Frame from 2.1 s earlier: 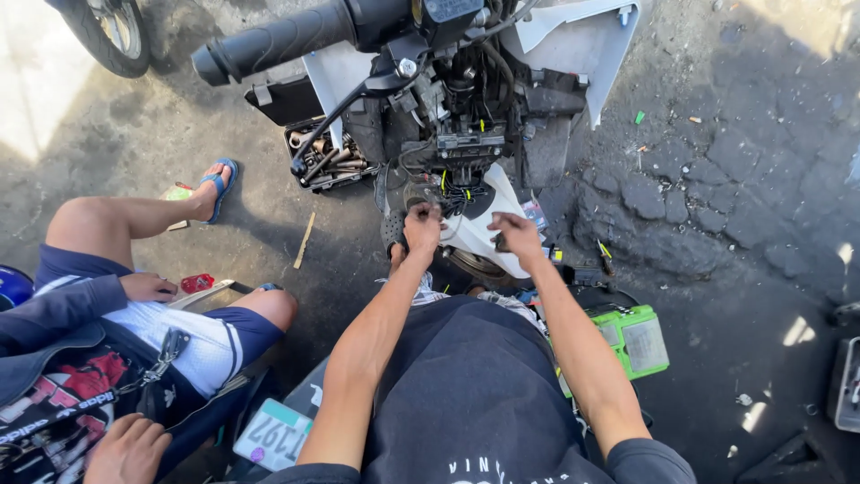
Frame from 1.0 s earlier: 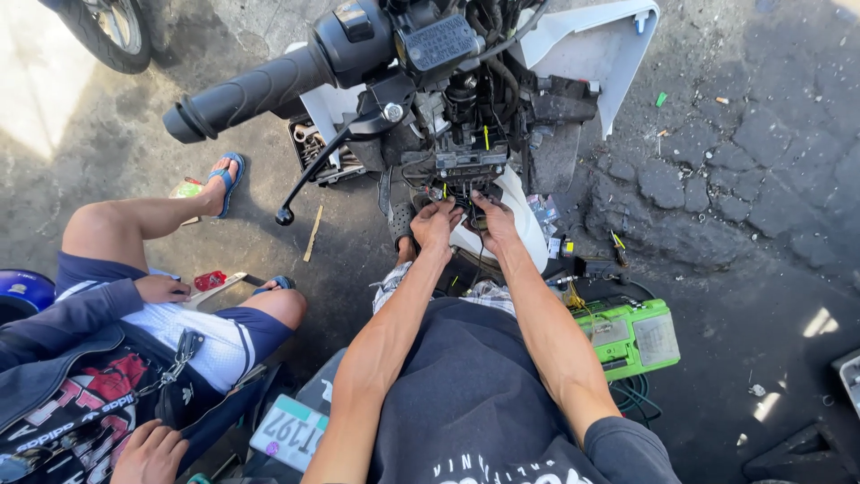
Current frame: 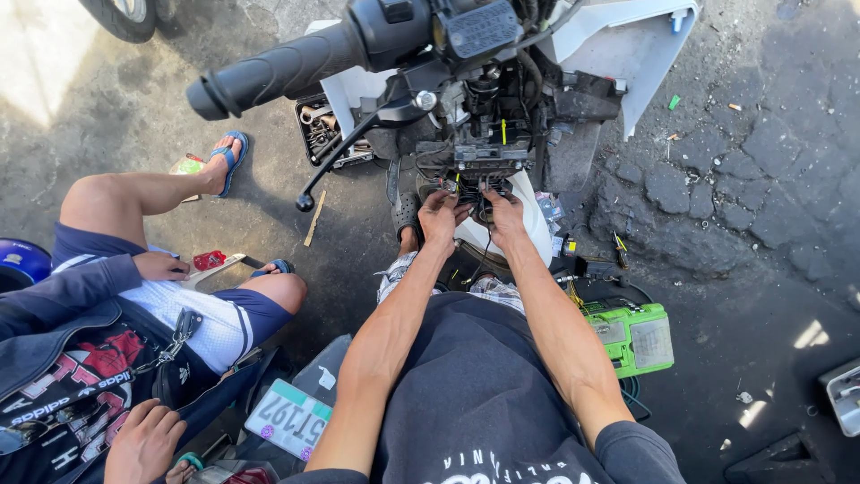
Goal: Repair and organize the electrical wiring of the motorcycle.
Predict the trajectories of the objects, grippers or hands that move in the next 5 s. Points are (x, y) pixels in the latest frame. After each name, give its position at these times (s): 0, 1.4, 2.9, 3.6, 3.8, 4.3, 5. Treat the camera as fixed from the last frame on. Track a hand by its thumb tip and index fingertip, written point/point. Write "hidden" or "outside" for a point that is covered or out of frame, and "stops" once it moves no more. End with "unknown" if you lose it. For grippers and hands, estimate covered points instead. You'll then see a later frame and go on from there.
black electrical tape roll: (484, 214) (488, 209) (488, 214) (490, 212) (493, 219) (507, 208) (504, 208)
left hand: (456, 192)/(455, 193) (469, 189)/(456, 196) (463, 192)/(461, 191) (472, 202)/(467, 189) (468, 202)/(461, 185) (475, 203)/(472, 185) (475, 203)/(477, 187)
right hand: (481, 184)/(487, 189) (494, 181)/(488, 192) (496, 177)/(490, 184) (495, 179)/(485, 188) (497, 193)/(495, 195) (492, 202)/(493, 194) (488, 198)/(503, 197)

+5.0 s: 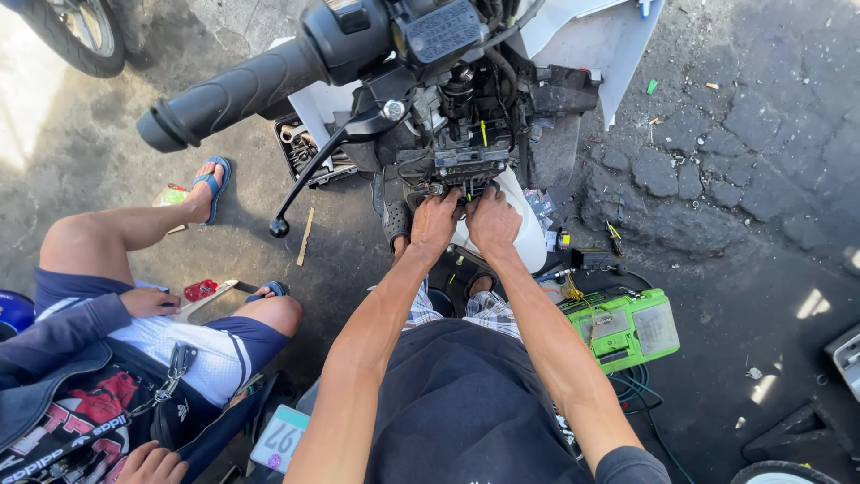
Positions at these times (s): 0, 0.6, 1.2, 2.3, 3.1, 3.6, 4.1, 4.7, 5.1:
black electrical tape roll: (489, 211) (487, 211) (478, 224) hidden (455, 233) (452, 228) stops
right hand: (472, 202)/(487, 200) (479, 204)/(486, 204) (482, 195)/(478, 208) (563, 190)/(573, 192) (464, 207)/(461, 210) (461, 209)/(461, 217) (460, 208)/(460, 216) (440, 216)/(445, 218) (466, 214)/(463, 212)

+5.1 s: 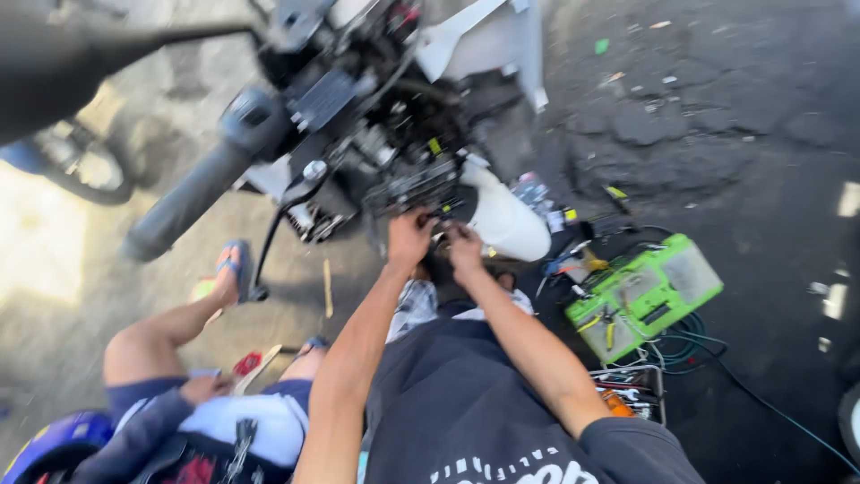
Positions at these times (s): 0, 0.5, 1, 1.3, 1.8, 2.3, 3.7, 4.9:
black electrical tape roll: (443, 237) (436, 249) (439, 253) (439, 256) (439, 253) (444, 251) (436, 252) (443, 260)

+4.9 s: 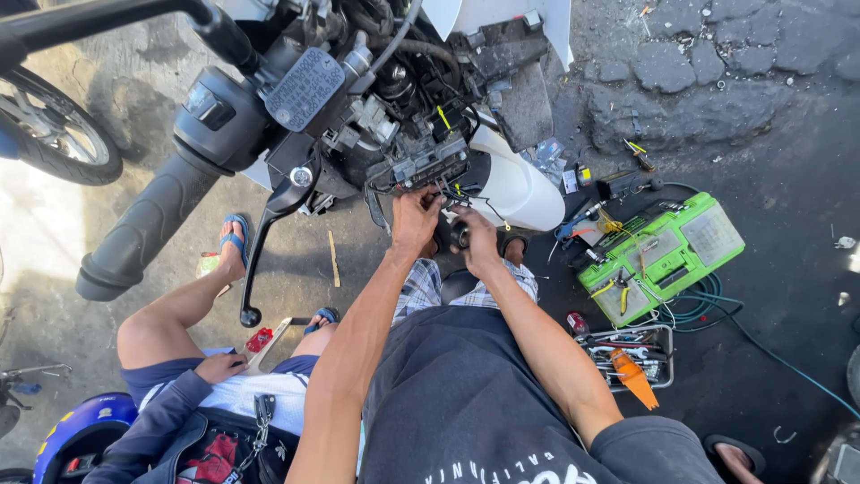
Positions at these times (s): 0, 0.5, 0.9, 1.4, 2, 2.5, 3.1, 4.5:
black electrical tape roll: (461, 235) (460, 232) (459, 230) (450, 231) (469, 220) (462, 227) (514, 216) (492, 250)
black wire bundle with yellow zip tie: (454, 195) (451, 198) (452, 195) (455, 195) (457, 198) (455, 196) (457, 213) (455, 222)
left hand: (439, 196)/(438, 188) (438, 199)/(438, 191) (440, 196)/(438, 188) (440, 196)/(438, 188) (442, 198)/(441, 189) (445, 199)/(443, 183) (453, 225)/(461, 232) (458, 238)/(458, 232)
right hand: (460, 209)/(454, 205) (453, 210)/(458, 214) (458, 203)/(447, 203) (443, 204)/(444, 211) (455, 204)/(458, 204) (461, 202)/(462, 211) (510, 191)/(516, 199) (503, 252)/(492, 231)

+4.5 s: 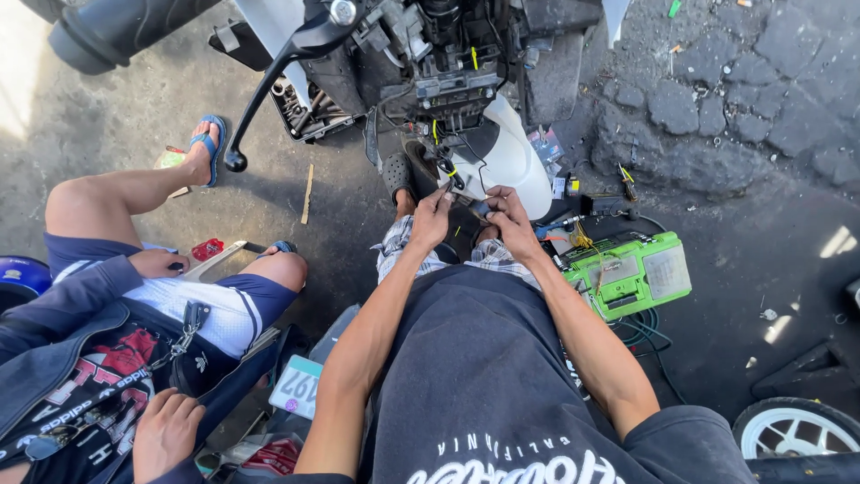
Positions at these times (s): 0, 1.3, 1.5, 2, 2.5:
left hand: (450, 191)/(451, 187) (468, 209)/(468, 203) stops
right hand: (490, 215)/(486, 191) (475, 219)/(469, 183) stops

